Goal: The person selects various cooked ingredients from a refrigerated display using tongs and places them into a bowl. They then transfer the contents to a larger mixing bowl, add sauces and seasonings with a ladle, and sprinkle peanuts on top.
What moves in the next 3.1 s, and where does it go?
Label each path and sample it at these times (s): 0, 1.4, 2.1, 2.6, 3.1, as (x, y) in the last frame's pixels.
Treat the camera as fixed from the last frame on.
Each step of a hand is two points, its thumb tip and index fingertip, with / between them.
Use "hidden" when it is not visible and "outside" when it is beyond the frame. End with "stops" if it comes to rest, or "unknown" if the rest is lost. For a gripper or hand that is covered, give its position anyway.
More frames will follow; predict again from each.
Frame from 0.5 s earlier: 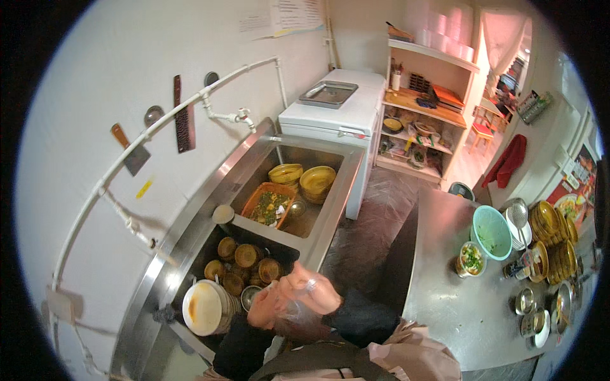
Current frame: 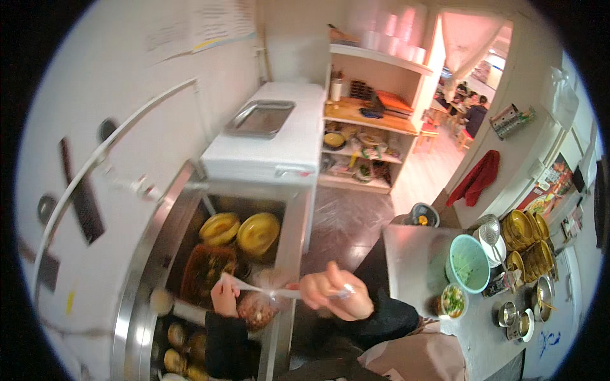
clear plastic bag of meat: (258, 308) (347, 123) (344, 113) (356, 100) (376, 80)
left hand: (222, 276)/(229, 290) (343, 104)/(340, 103) (345, 100)/(343, 101) (410, 117)/(413, 115) (427, 188)/(434, 189)
right hand: (339, 258)/(339, 294) (398, 162)/(398, 164) (389, 172)/(389, 176) (396, 205)/(396, 208) (443, 181)/(440, 178)

